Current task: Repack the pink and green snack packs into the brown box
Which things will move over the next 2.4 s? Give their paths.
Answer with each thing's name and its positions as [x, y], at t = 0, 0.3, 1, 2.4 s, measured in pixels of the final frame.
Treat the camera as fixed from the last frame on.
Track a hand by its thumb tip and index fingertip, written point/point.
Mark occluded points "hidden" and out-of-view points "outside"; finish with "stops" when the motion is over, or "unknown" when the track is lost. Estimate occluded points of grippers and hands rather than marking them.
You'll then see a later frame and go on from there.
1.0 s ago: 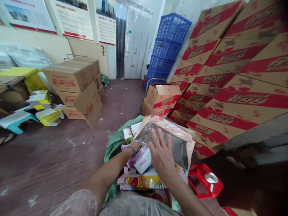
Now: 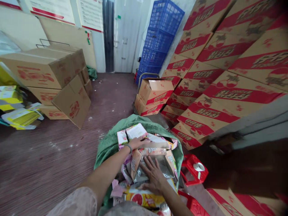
peach snack carton with clear window: [152, 164] [151, 167] [148, 154] [140, 150]
green woven sack of empty cartons: [140, 162] [139, 163] [140, 161] [143, 157]
right hand: [142, 185]/[140, 163] [141, 192]/[140, 170] [146, 167]/[148, 150] [143, 154]/[142, 146]

